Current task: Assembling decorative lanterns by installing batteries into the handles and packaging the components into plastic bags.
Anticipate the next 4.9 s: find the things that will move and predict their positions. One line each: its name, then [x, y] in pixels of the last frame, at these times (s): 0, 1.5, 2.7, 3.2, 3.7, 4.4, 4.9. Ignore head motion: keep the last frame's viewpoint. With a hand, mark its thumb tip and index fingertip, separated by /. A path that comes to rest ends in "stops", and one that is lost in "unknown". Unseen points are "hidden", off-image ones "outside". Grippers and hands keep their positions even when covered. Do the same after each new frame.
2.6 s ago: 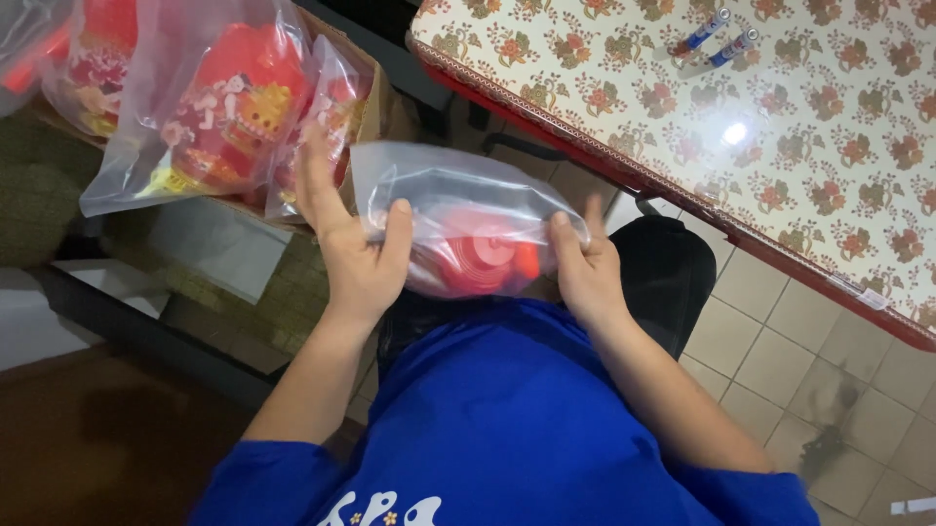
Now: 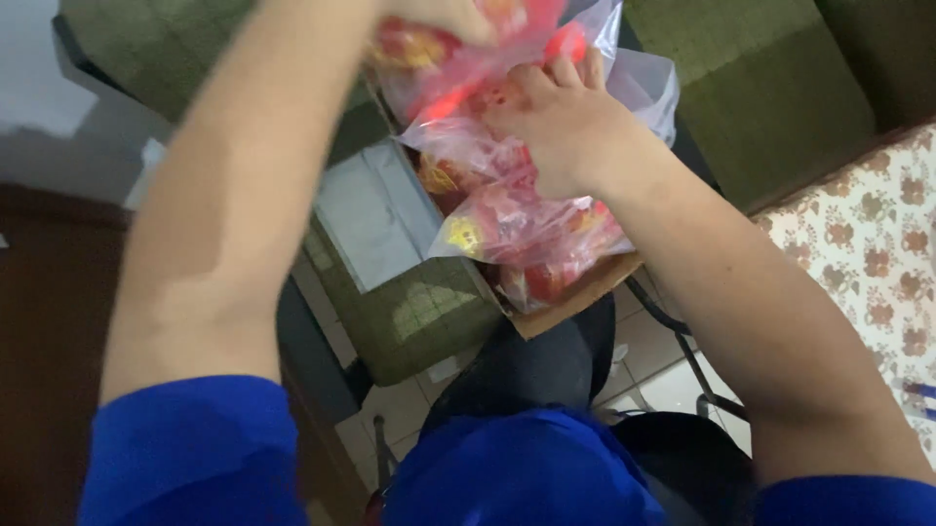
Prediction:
red lantern in clear plastic bag: [446, 37] [490, 70] hidden hidden hidden hidden hidden
left hand: [525, 97]/[497, 19] [515, 56]/[504, 20] outside outside outside outside outside
right hand: [555, 169]/[475, 116] [590, 249]/[632, 176] outside outside outside outside outside

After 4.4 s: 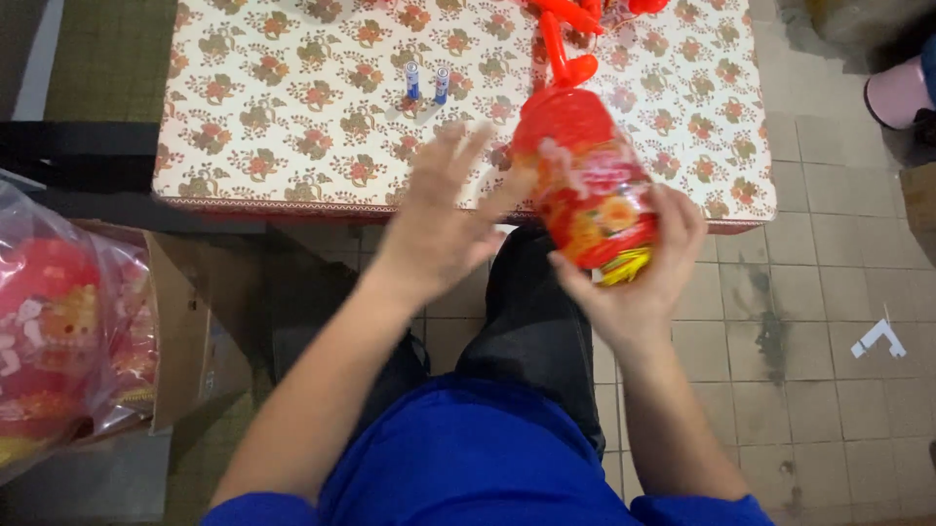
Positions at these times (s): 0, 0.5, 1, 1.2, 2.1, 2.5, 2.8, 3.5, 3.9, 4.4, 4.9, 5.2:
red lantern with yellow tassel: [588, 183] [532, 238] [392, 240] [285, 160] [267, 118] stops
red tube lantern handle: [591, 15] [591, 15] [585, 109] [583, 141] [453, 234] [433, 266] [427, 267] [449, 258] [448, 250] [464, 241] [467, 238] [491, 235]
small red handle cap: hidden hidden [562, 138] [555, 160] [430, 203] [409, 216] [409, 222] [418, 214] [419, 206] [414, 195] [422, 194] [433, 186]
left hand: [497, 216]/[526, 167] [532, 265]/[497, 188] [419, 302]/[393, 280] [313, 166]/[245, 143] [446, 238]/[458, 216] [420, 231]/[441, 205] [406, 224]/[429, 212] [426, 210]/[436, 199] [429, 203]/[439, 193] [433, 189]/[435, 185] [438, 180]/[439, 199] [440, 171]/[440, 195]
right hand: [556, 249]/[665, 186] [657, 156]/[660, 113] [567, 147]/[554, 138] [550, 170]/[549, 159] [485, 246]/[466, 238] [468, 253]/[439, 292] [463, 267]/[433, 291] [464, 265]/[466, 255] [482, 248]/[467, 237] [469, 241]/[477, 218] [477, 241]/[487, 218] [496, 235]/[511, 224]

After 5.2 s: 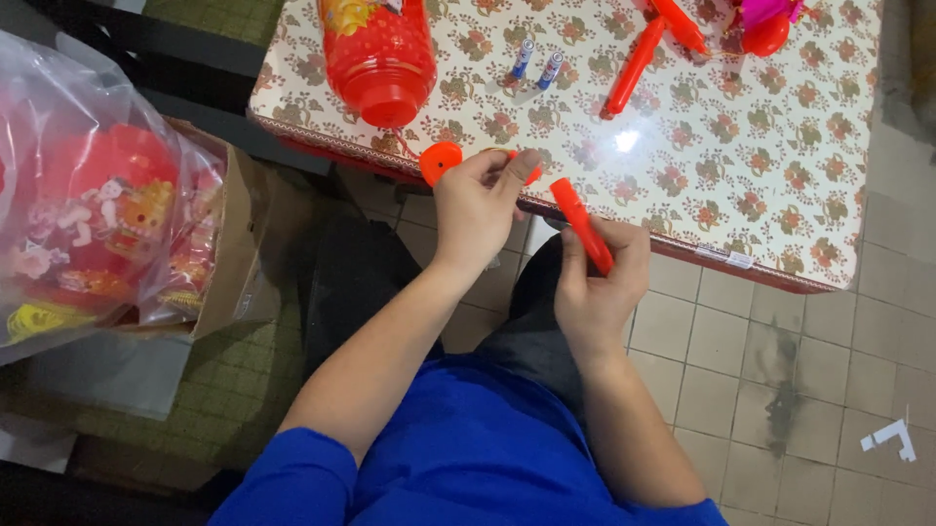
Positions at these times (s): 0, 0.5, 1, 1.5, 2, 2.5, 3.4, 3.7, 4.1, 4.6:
red tube lantern handle: [582, 226] [580, 223] [566, 224] [581, 223] [568, 231] [548, 233] [531, 246] [547, 240] [549, 243] [530, 249]
small red handle cap: [525, 165] [530, 159] [530, 163] [530, 163] [530, 163] [530, 163] [530, 163] [532, 162] [507, 170] [505, 193]
blue and silver battery: [550, 69] [550, 69] [550, 69] [559, 114] [570, 166] hidden hidden hidden hidden hidden
blue and silver battery: [522, 58] [522, 58] [522, 58] [522, 58] [522, 58] [522, 58] [531, 222] [543, 220] [546, 222] [517, 216]
left hand: [536, 152]/[525, 176] [538, 167]/[525, 178] [517, 186]/[522, 183] [532, 97]/[590, 56] [577, 145]/[567, 155] [540, 134]/[572, 94] [535, 219]/[528, 204] [525, 175]/[533, 145] [530, 189]/[526, 178] [505, 199]/[485, 191]
right hand: [570, 229]/[590, 222] [572, 229]/[595, 221] [557, 232]/[574, 223] [579, 237]/[588, 230] [567, 249]/[572, 232] [549, 254]/[550, 236] [533, 261]/[531, 244] [546, 261]/[550, 241] [549, 263]/[552, 246] [527, 264]/[535, 246]

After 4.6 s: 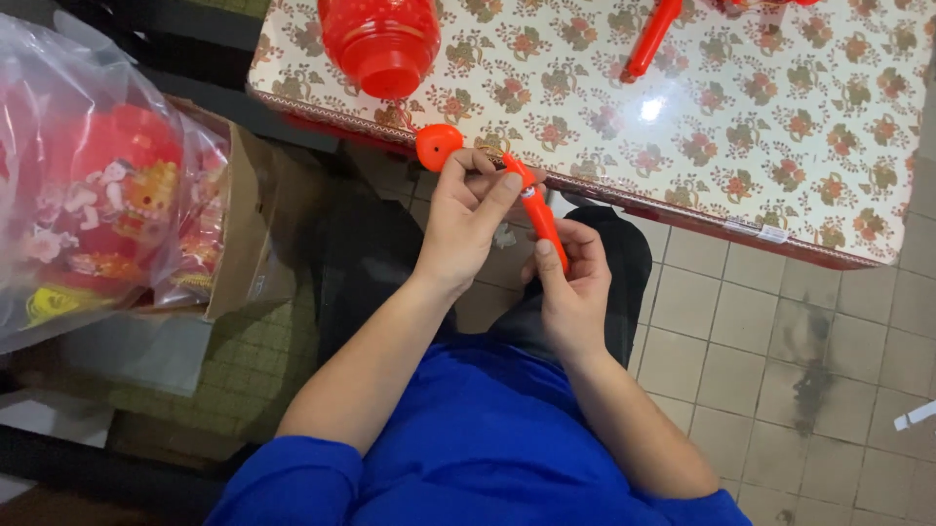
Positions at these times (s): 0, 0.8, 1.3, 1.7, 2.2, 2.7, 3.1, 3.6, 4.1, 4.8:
red tube lantern handle: [544, 228] [548, 235] [547, 243] [536, 241] [532, 244] [516, 241] [512, 242] [514, 252] [513, 245] [510, 268]
small red handle cap: [516, 168] [517, 180] [516, 189] [508, 190] [502, 200] [498, 201] [498, 205] [495, 210] [501, 207] [496, 215]
left hand: [516, 175]/[495, 166] [529, 188]/[524, 174] [528, 199]/[525, 183] [514, 202]/[518, 179] [513, 210]/[516, 189] [502, 213]/[518, 193] [497, 217]/[515, 200] [496, 218]/[517, 204] [504, 216]/[517, 196] [500, 223]/[512, 205]
right hand: [541, 244]/[550, 224] [535, 250]/[554, 232] [540, 244]/[557, 239] [534, 263]/[540, 247] [532, 255]/[543, 248] [536, 260]/[514, 253] [523, 262]/[503, 262] [534, 252]/[512, 271] [510, 265]/[492, 264] [522, 259]/[489, 265]

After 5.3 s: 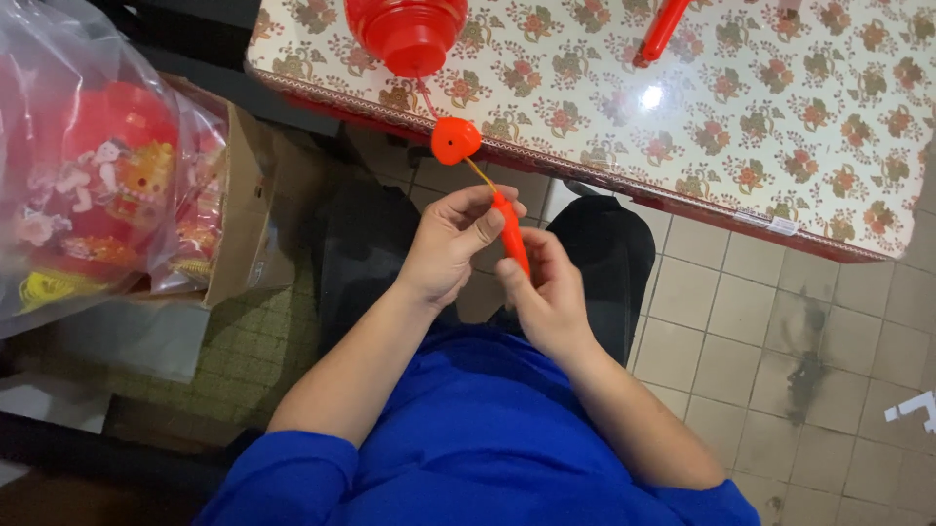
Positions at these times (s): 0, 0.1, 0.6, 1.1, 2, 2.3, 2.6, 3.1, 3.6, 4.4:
red tube lantern handle: [515, 245] [516, 245] [514, 256] [524, 250] [509, 285] [509, 285] [508, 285] [511, 286] stops
small red handle cap: [500, 203] [499, 204] [506, 211] [519, 215] [500, 245] stops
left hand: [510, 213]/[516, 190] [515, 216]/[514, 190] [520, 223]/[519, 203] [455, 185]/[489, 167] [438, 173]/[457, 154] [442, 175]/[460, 155] [440, 173]/[457, 154] [441, 173]/[458, 157] stops
right hand: [507, 259]/[501, 242] [504, 258]/[509, 238] [525, 255]/[496, 278] [526, 258]/[495, 250] [515, 280]/[476, 277] [512, 282]/[479, 276] [511, 283]/[478, 276] [513, 284]/[481, 278] stops

